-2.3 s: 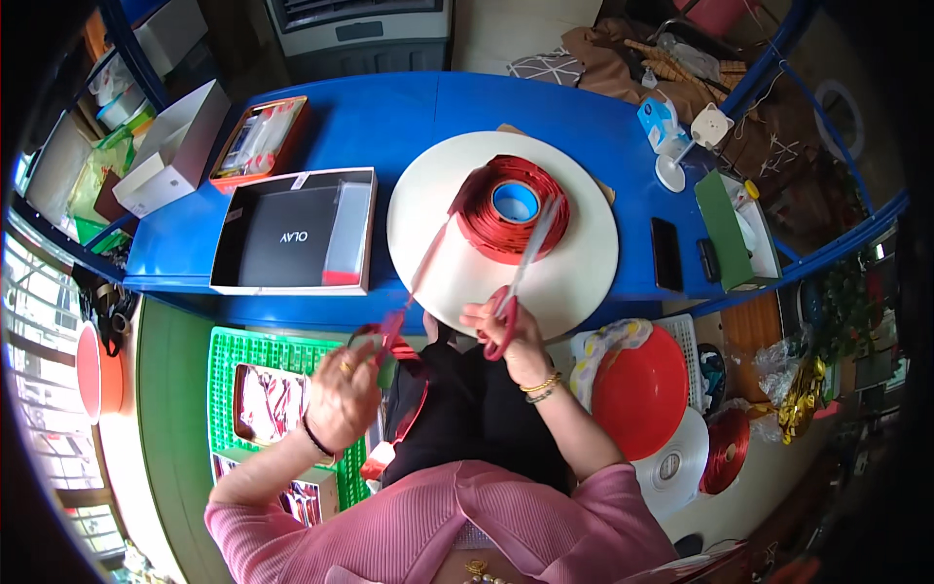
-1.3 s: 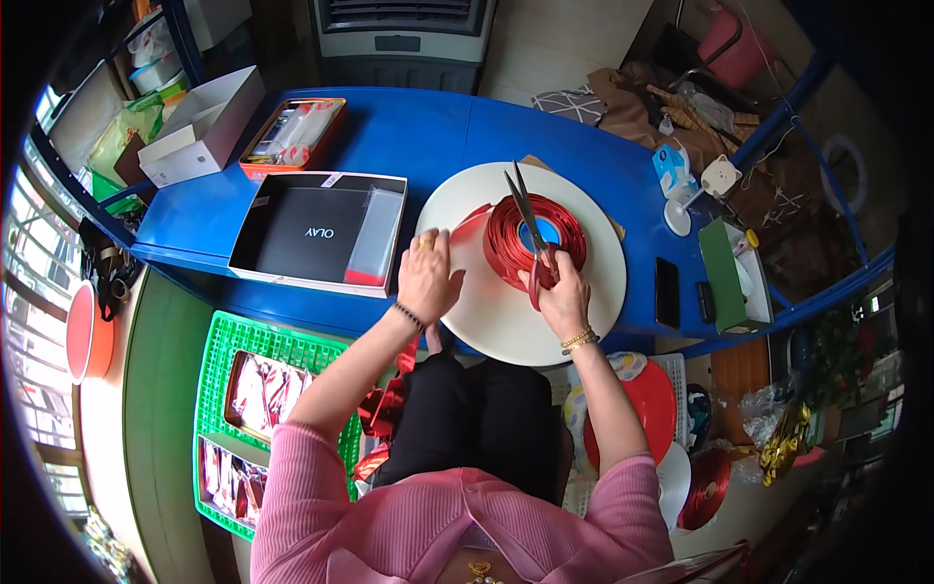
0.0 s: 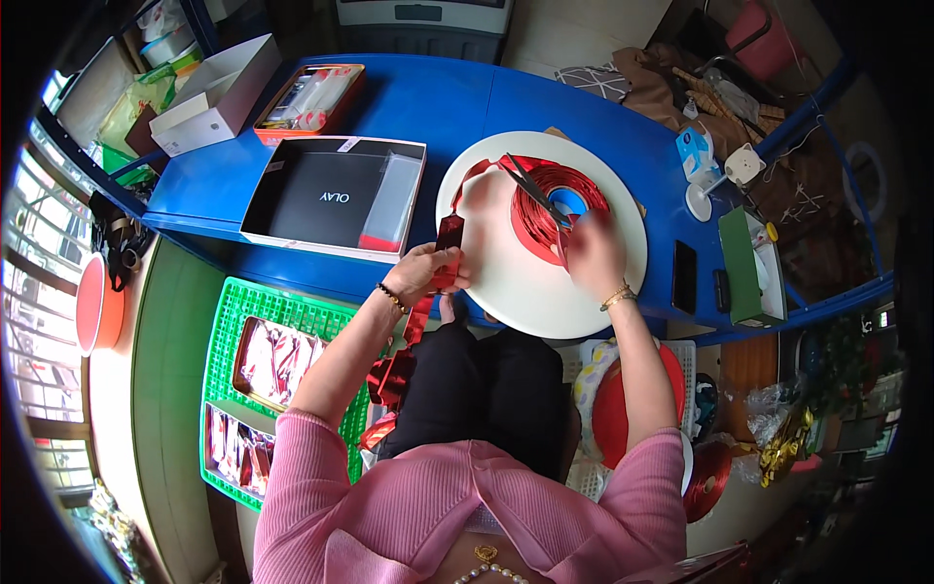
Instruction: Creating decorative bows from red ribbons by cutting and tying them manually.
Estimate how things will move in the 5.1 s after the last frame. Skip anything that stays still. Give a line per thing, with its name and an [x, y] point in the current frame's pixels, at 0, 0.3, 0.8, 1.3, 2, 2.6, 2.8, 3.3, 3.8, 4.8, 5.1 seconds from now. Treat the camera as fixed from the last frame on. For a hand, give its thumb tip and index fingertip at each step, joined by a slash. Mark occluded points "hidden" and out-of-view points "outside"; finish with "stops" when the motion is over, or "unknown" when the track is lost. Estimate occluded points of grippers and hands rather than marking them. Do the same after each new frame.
red-handled scissors: [555, 212] [561, 219] [518, 304] [508, 298] [568, 208] [580, 219] stops
length of red ribbon: [442, 274] [443, 275] [432, 285] [432, 286] [421, 314] [436, 348] [438, 361] [435, 252] [357, 218] [419, 272] [324, 229]
left hand: [456, 255]/[463, 257] [454, 255]/[463, 260] [451, 259]/[460, 267] [450, 265]/[459, 274] [440, 250]/[454, 250] [436, 274]/[460, 276] [444, 350]/[460, 269] [458, 237]/[471, 286] [323, 77]/[365, 102] [438, 258]/[458, 301] [283, 150]/[328, 167]
right hand: [559, 246]/[579, 231] [562, 254]/[582, 243] [520, 335]/[539, 338] [509, 326]/[529, 330] [549, 259]/[564, 236] [455, 332]/[467, 327] [470, 332]/[479, 322] [433, 367]/[454, 299] [411, 361]/[402, 337] [431, 367]/[433, 285] [427, 376]/[424, 369]

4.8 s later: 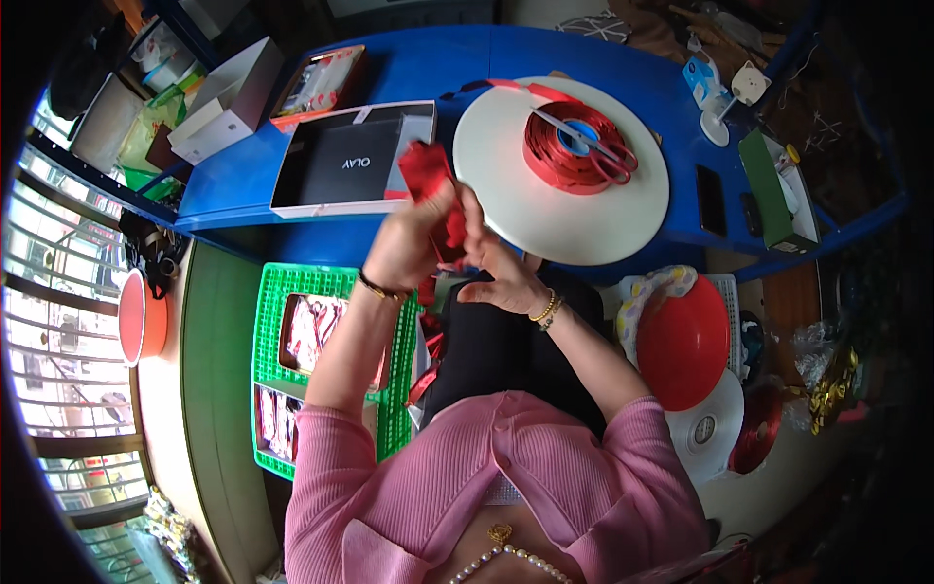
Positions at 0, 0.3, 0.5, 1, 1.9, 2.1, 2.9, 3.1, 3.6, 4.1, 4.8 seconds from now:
length of red ribbon: [436, 201] [344, 177] [381, 192] [404, 137] [431, 210] [444, 220] [396, 191] [447, 221] [407, 204] [469, 257] [505, 358]
left hand: [449, 179]/[474, 220] [298, 114]/[340, 120] [347, 167]/[399, 169] [407, 107]/[445, 134] [447, 220]/[454, 222] [467, 233]/[475, 232] [375, 189]/[416, 200] [469, 241]/[480, 244] [413, 195]/[436, 208] [483, 271]/[491, 275] [516, 370]/[527, 372]
right hand: [459, 295]/[455, 221] [461, 311]/[457, 305] [474, 261]/[471, 251] [433, 276]/[435, 220] [455, 212]/[448, 205] [459, 207]/[452, 196] [457, 243]/[443, 216] [457, 201]/[448, 192] [482, 275]/[475, 242] [512, 238]/[507, 208] [502, 330]/[495, 316]

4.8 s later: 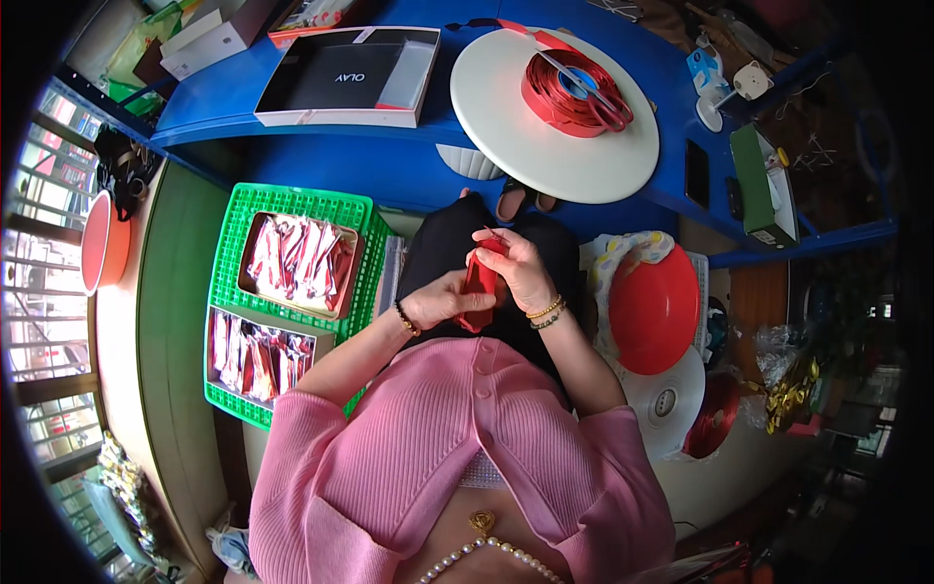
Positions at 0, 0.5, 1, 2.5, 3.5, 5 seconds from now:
length of red ribbon: [480, 282] [461, 294] [464, 304] [475, 262] [471, 280] [484, 262]
left hand: [491, 295]/[501, 301] [472, 275]/[486, 271] [479, 280]/[489, 278] [488, 245]/[495, 246] [487, 269]/[500, 265] [481, 265]/[486, 261]
right hand: [481, 251]/[474, 237] [479, 266]/[473, 234] [470, 266]/[464, 258] [492, 227]/[496, 227] [493, 244]/[499, 238] [484, 244]/[478, 242]

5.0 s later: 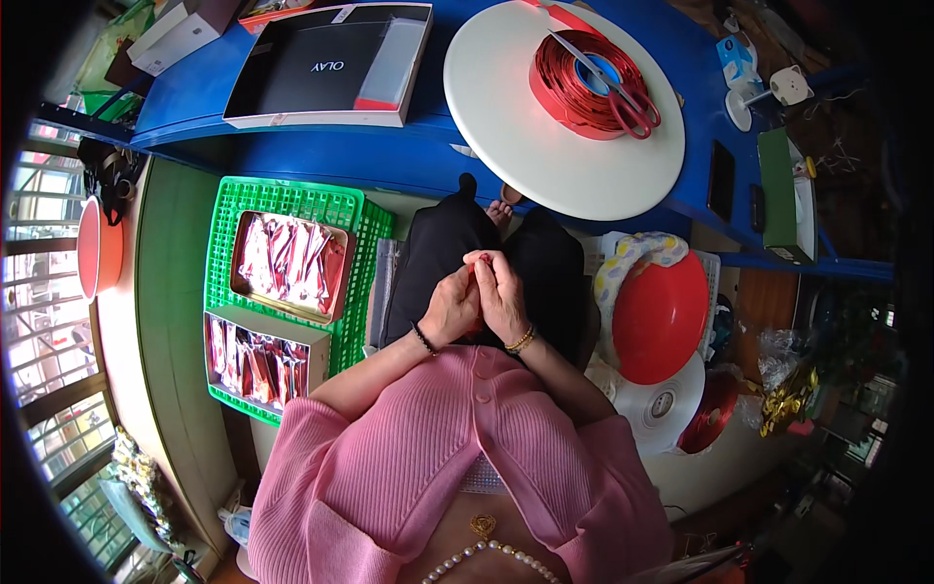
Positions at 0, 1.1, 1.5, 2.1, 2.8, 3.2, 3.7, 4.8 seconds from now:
length of red ribbon: [480, 277] [465, 297] [464, 302] [471, 303] [453, 251] [459, 237] [453, 233] [487, 222]
left hand: [477, 279]/[484, 273] [480, 275]/[490, 275] [481, 282]/[490, 286] [483, 283]/[495, 280] [441, 218]/[453, 219] [456, 217]/[470, 213] [431, 189]/[445, 190] [367, 84]/[361, 87]
right hand: [480, 262]/[474, 256] [471, 276]/[471, 234] [471, 263]/[468, 253] [478, 263]/[474, 258] [463, 281]/[462, 282] [467, 255]/[462, 264] [450, 258]/[465, 236] [490, 238]/[495, 234]

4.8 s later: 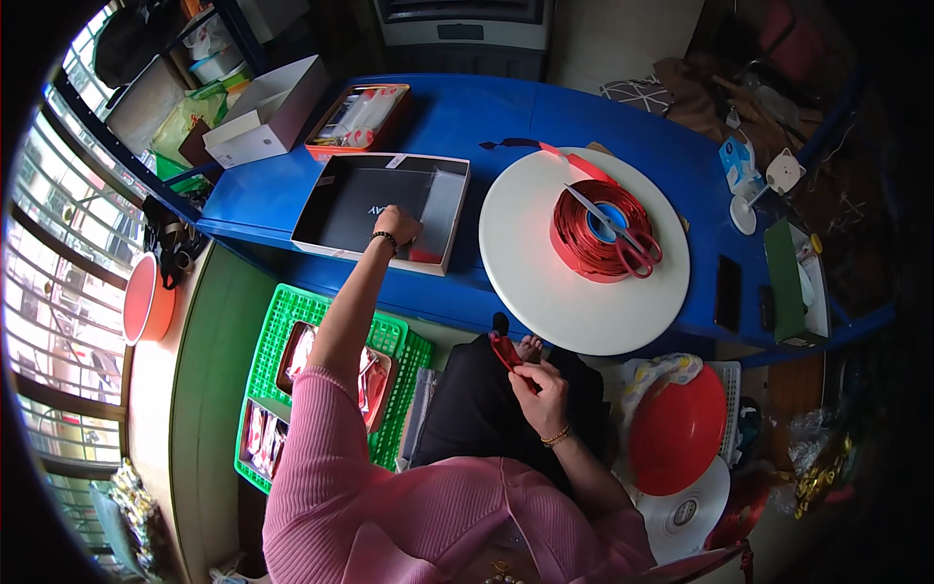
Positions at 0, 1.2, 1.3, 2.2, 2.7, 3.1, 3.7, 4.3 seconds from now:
length of red ribbon: [511, 361] [517, 355] [512, 350] hidden hidden [510, 381] [507, 377] [492, 382]
clear plastic sleeve: hidden [428, 243] [444, 276] [448, 316] [450, 317] [454, 332] [485, 338] [472, 338]
left hand: [414, 230]/[409, 231] [406, 252]/[414, 256] [424, 275]/[430, 278] [452, 315]/[449, 330] [453, 322]/[454, 333] [451, 326]/[451, 337] [483, 355]/[485, 363] [475, 333]/[488, 333]

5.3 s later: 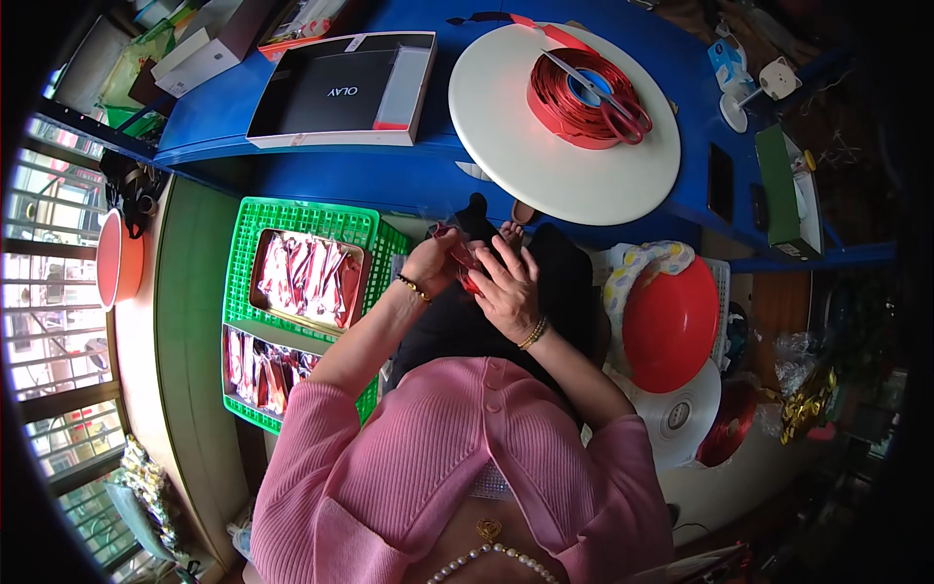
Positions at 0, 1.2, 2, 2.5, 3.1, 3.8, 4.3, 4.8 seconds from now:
left hand: [453, 228]/[468, 235] [461, 235]/[478, 242] [462, 281]/[459, 289] [464, 278]/[458, 287] [457, 279]/[457, 284] [438, 293]/[428, 288] [439, 301]/[453, 295] [432, 322]/[458, 298]
right hand: [480, 290]/[474, 274] [484, 288]/[478, 292] [462, 317]/[470, 304] [457, 312]/[466, 305] [562, 281]/[566, 283] [679, 321]/[662, 317] [666, 332]/[655, 336] [665, 324]/[657, 321]

